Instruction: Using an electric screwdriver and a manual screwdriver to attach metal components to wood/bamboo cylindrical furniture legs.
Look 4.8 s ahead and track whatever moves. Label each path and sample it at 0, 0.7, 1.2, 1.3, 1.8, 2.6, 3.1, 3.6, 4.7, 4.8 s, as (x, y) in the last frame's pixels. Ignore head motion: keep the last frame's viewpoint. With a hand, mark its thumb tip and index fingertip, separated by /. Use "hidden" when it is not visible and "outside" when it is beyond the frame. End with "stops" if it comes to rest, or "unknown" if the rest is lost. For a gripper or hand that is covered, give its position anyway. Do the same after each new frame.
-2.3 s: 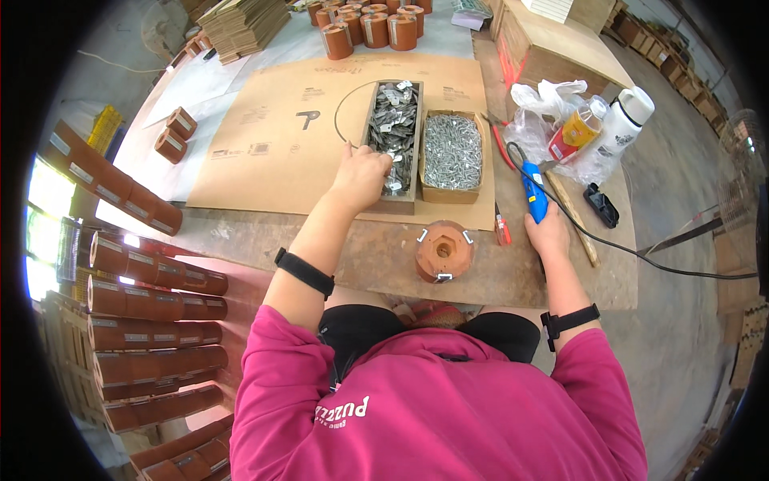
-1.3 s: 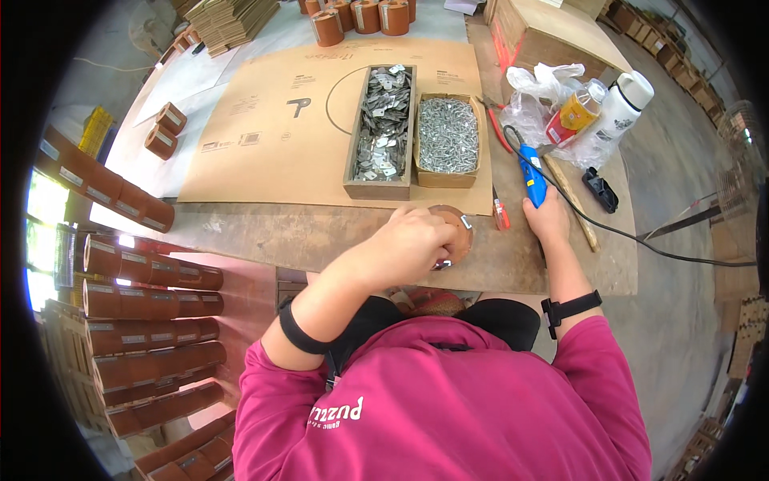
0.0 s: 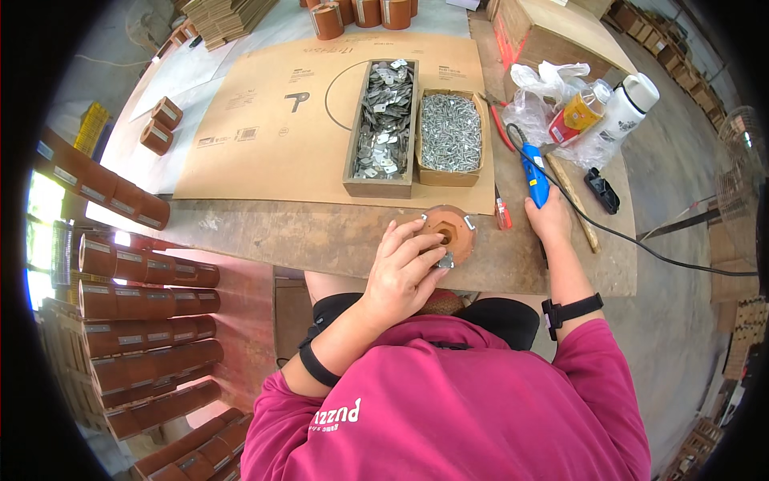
blue electric screwdriver: (536, 177) (535, 177) (533, 177) (534, 178) (533, 175) (650, 248) (662, 297) (604, 188) (560, 161) (559, 159)
small silver screw: hidden hidden hidden hidden hidden (449, 286) (452, 304) hidden hidden hidden
right hand: (529, 201)/(551, 190) (529, 201)/(551, 189) (528, 201)/(550, 192) (528, 202)/(549, 193) (527, 200)/(549, 189) (671, 256)/(654, 169) (642, 328)/(666, 207) (508, 218)/(543, 141) (462, 213)/(484, 153) (460, 212)/(481, 152)

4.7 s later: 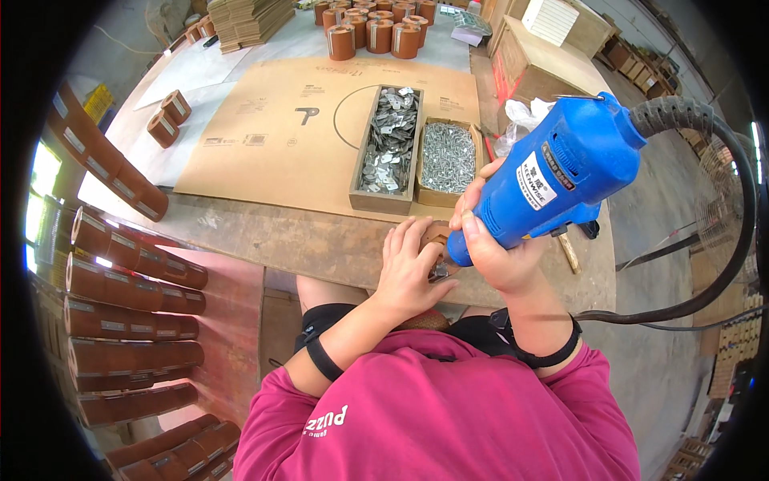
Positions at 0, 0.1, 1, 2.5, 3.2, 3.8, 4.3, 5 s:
blue electric screwdriver: (547, 177) (546, 175) (549, 184) (544, 245) stops
brown cylindrical wooden furniture leg: (437, 247) (438, 247) (438, 246) (424, 238) (441, 238) stops
small metal plate: (439, 272) (439, 272) (438, 272) (406, 226) (423, 224) (423, 224) hidden hidden
left hand: (450, 281)/(443, 250) (448, 278)/(442, 251) (448, 281)/(440, 252) (435, 267)/(424, 242) (423, 205)/(415, 182) (384, 180)/(384, 177) (437, 246)/(442, 241) (438, 272)/(442, 243)
right hand: (464, 218)/(486, 168) (463, 218)/(484, 168) (475, 222)/(494, 164) (543, 231)/(538, 234) stops

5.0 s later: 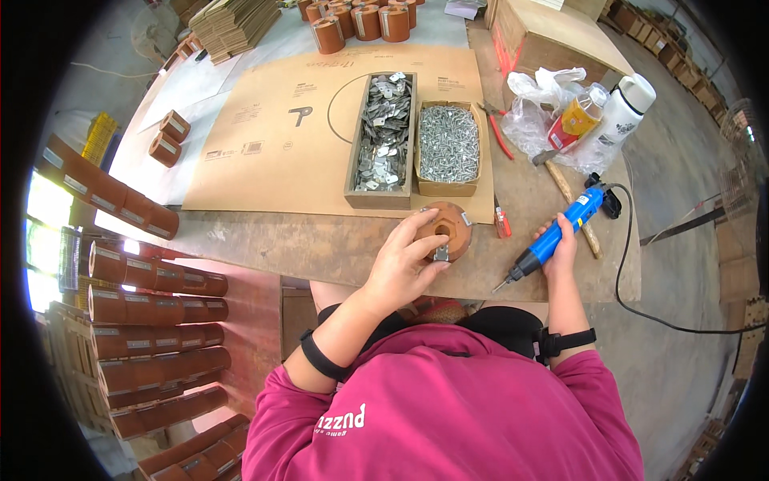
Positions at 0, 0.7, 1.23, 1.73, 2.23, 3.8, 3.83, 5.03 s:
blue electric screwdriver: (561, 231) (560, 230) (560, 230) (561, 230) (562, 231) (636, 224) (640, 231) (584, 174)
left hand: (444, 269)/(446, 239) (446, 270)/(445, 248) (444, 269)/(442, 248) (445, 270)/(442, 250) (449, 181)/(447, 154) (436, 265)/(441, 255) (436, 269)/(441, 258) (437, 264)/(451, 251)

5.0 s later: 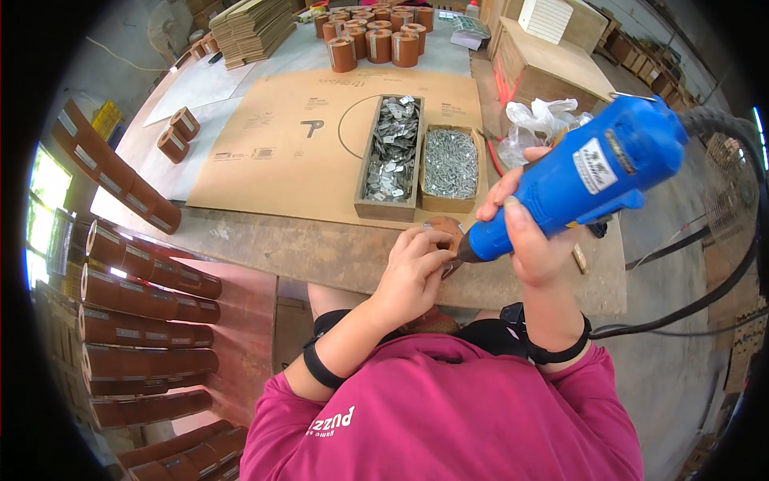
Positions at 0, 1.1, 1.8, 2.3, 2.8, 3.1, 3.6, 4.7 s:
blue electric screwdriver: (571, 180) (545, 170) (542, 167) (550, 178) (550, 176) (552, 178) (578, 230) (547, 247)
small metal plate: (427, 226) (429, 234) (430, 238) (430, 237) (430, 235) (431, 235) hidden (461, 228)
small metal plate: (447, 269) (446, 267) (447, 267) (447, 265) (447, 264) (446, 262) (444, 268) (425, 232)
left hand: (439, 270)/(452, 257) (452, 276)/(447, 246) (452, 278)/(448, 253) (452, 278)/(445, 251) (452, 278)/(447, 250) (447, 277)/(448, 247) (453, 274)/(449, 245) (407, 192)/(400, 178)
right hand: (507, 204)/(532, 149) (472, 203)/(494, 158) (476, 199)/(494, 157) (496, 196)/(515, 151) (488, 201)/(509, 154) (497, 198)/(517, 153) (577, 215)/(577, 211) (549, 230)/(545, 237)

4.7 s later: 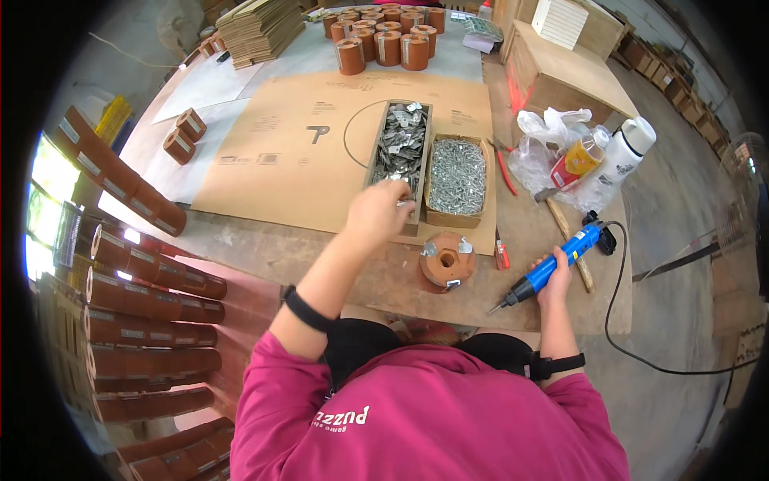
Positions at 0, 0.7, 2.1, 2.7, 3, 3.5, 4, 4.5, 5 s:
left hand: (413, 206)/(405, 191) (426, 211)/(427, 205) (442, 296)/(447, 272) (441, 289)/(443, 271) (440, 289)/(442, 270) (441, 290)/(442, 271) (450, 195)/(449, 181) (444, 185)/(448, 181) (438, 196)/(435, 191)

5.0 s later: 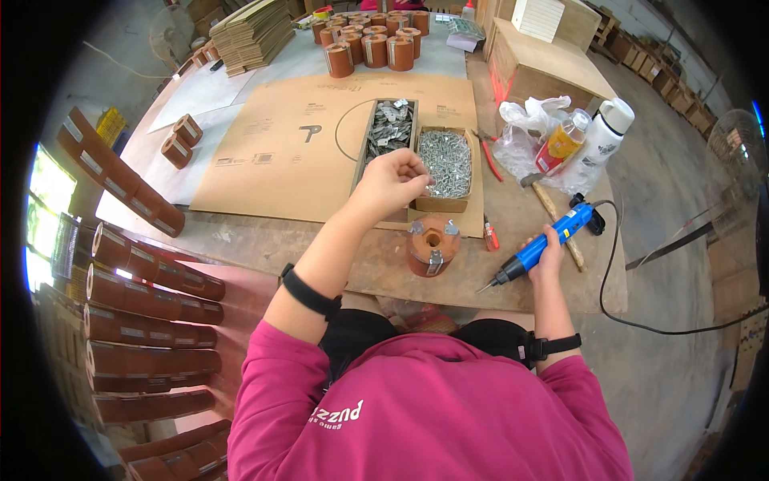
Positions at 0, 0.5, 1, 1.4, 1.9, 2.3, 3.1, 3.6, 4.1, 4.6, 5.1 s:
blue electric screwdriver: (546, 242) (599, 207) (591, 221) (591, 218) (581, 215) (572, 203) (544, 178) (539, 178) (530, 166) (516, 155) (511, 157)
small silver screw: (430, 182) (441, 262) (439, 262) (439, 263) (440, 262) (435, 257) hidden hidden hidden hidden hidden
left hand: (425, 180)/(422, 175) (443, 267)/(445, 243) (434, 269)/(438, 250) (434, 271)/(435, 248) (436, 269)/(436, 241) (436, 266)/(435, 234) (423, 256)/(438, 225) (423, 256)/(436, 228) (444, 270)/(438, 240) (444, 270)/(439, 245) (444, 270)/(440, 246)
right hand: (548, 223)/(542, 231) (594, 198)/(596, 150) (574, 220)/(586, 160) (557, 223)/(575, 159) (541, 228)/(557, 154) (535, 212)/(551, 146) (470, 201)/(504, 146) (462, 209)/(495, 150) (465, 193)/(487, 147) (445, 195)/(459, 160) (444, 198)/(455, 165)

